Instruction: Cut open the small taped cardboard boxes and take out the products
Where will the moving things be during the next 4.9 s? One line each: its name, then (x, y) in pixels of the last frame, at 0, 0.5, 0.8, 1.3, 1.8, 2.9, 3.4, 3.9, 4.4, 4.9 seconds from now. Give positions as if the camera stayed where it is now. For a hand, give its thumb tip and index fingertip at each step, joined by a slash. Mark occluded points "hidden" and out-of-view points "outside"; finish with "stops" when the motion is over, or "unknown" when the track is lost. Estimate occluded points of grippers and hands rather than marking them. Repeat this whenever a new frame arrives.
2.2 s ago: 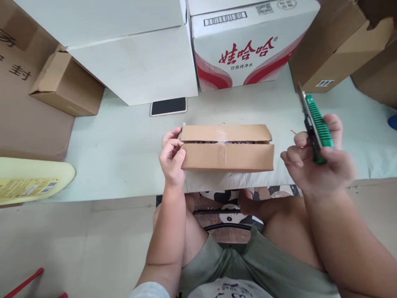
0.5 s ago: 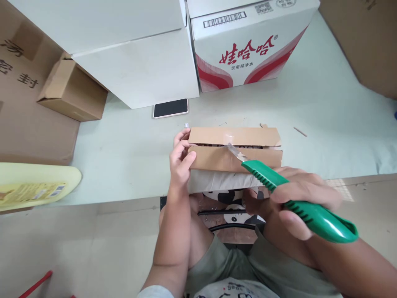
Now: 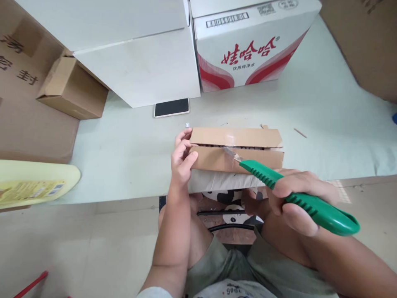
green utility knife: (295, 195) outside (284, 133) (286, 127) stops
small brown cardboard box: (236, 150) (233, 152) (227, 149) (241, 154) (243, 155) (242, 152) (243, 154) (245, 154) (247, 160) (239, 154)
left hand: (197, 153)/(194, 153) (195, 153)/(195, 151) (194, 150)/(194, 147) (210, 172)/(215, 148) (199, 168)/(207, 155) (198, 159)/(203, 160) (203, 165)/(206, 136) (203, 166)/(205, 134) (211, 188)/(209, 149) (214, 187)/(200, 155)
right hand: (275, 208)/(273, 201) (365, 187)/(342, 164) (272, 146)/(274, 129) (299, 162)/(276, 152) (320, 161)/(276, 165) (300, 161)/(285, 160) (304, 164)/(289, 137) (306, 161)/(290, 130) (269, 181)/(261, 170) (251, 171)/(251, 149)

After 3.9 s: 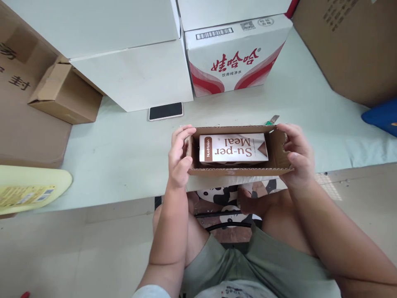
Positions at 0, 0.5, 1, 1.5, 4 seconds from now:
small brown cardboard box: (236, 152) (237, 157) (229, 152) (245, 164) (215, 143)
white Su-per Meal product box: (233, 149) (233, 149) (226, 153) (227, 151) (218, 70)
left hand: (194, 161)/(196, 133) (203, 183)/(200, 146) (206, 181)/(192, 152) (199, 175)/(190, 150) (193, 48)/(187, 63)
right hand: (285, 153)/(271, 128) (254, 172)/(247, 163) (240, 166)/(239, 146) (257, 160)/(246, 129) unknown

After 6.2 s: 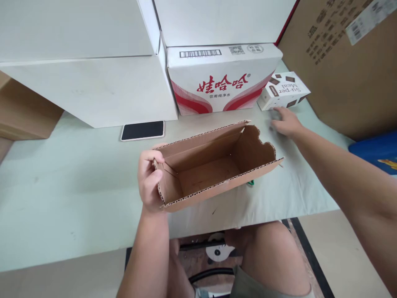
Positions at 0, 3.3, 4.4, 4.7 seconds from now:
small brown cardboard box: (26, 109) (26, 109) (38, 141) (98, 181)
left hand: (160, 172)/(161, 165) (13, 223)/(23, 197) outside outside

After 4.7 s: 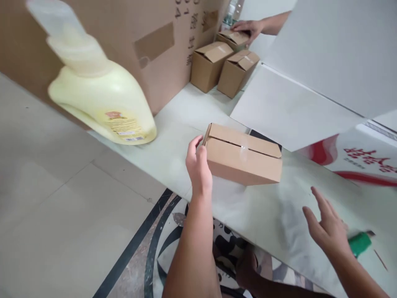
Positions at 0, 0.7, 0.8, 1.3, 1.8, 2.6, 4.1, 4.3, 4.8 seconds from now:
green utility knife: (359, 243) (359, 243) (356, 230) (396, 261) outside outside outside outside outside
small brown cardboard box: (243, 155) outside outside outside outside outside outside outside outside
left hand: (202, 144)/(202, 138) (318, 196)/(313, 176) (321, 199)/(319, 179) (350, 227)/(326, 198) (357, 237)/(328, 209) (350, 235)/(340, 215) (356, 241)/(341, 214) stops
right hand: (302, 204)/(310, 182) (351, 234)/(339, 224) (345, 236)/(340, 231) outside outside outside outside outside outside

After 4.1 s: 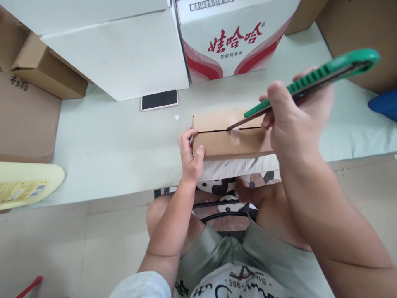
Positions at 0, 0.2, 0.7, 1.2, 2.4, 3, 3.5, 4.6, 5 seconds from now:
green utility knife: (307, 85) (304, 90) (327, 94) (320, 108) (266, 123) stops
small brown cardboard box: (231, 134) (231, 134) (237, 133) (243, 134) (232, 139) (242, 148) (236, 165) (228, 162) (228, 163)
left hand: (202, 148)/(197, 132) (202, 148)/(196, 132) (203, 149)/(197, 131) (205, 156)/(200, 139) (208, 173)/(201, 153) (201, 179)/(196, 169) (212, 190)/(203, 180) (213, 182)/(202, 177) (210, 181)/(201, 176)
right hand: (272, 80)/(295, 89) (269, 80)/(292, 87) (309, 75)/(322, 89) (287, 111)/(300, 102) (289, 141)/(250, 137) (302, 127)/(284, 141) (242, 179)/(234, 174) (238, 165)/(221, 155) (239, 165)/(220, 156)

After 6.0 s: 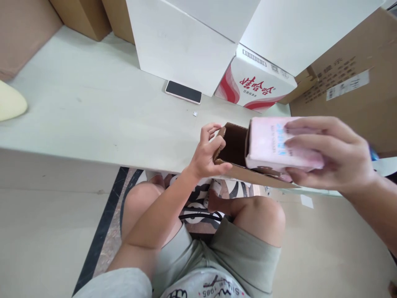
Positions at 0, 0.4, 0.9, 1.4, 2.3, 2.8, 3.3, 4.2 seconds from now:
small brown cardboard box: (241, 156) (247, 152) (235, 115) (251, 118) stops
pink cartoon product box: (282, 147) (319, 138) (336, 138) (280, 177) (252, 181) (251, 182) (251, 166) (262, 168)
left hand: (236, 171)/(222, 153) (231, 165)/(223, 150) (231, 140)/(218, 121) (282, 196)/(280, 154) (259, 180)/(259, 156) (261, 180)/(254, 162) (253, 152)/(238, 145) (262, 162)/(252, 149)
right hand: (279, 167)/(278, 147) (328, 153)/(347, 115) (375, 166)/(370, 128) (290, 184)/(292, 167) (268, 172)/(263, 160) (265, 174)/(257, 165) (257, 176)/(253, 149) (275, 174)/(258, 150)

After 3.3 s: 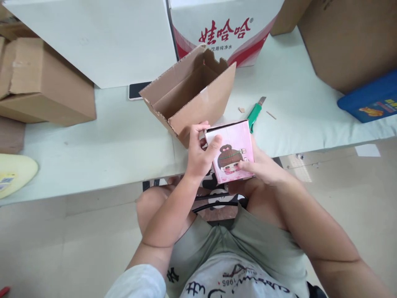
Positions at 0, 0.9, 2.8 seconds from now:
pink cartoon product box: (231, 151) (240, 151) (201, 19)
left hand: (220, 137)/(208, 131) (227, 149)/(216, 134) outside/(189, 21)
right hand: (237, 163)/(233, 126) (254, 157)/(238, 126) outside/(214, 1)

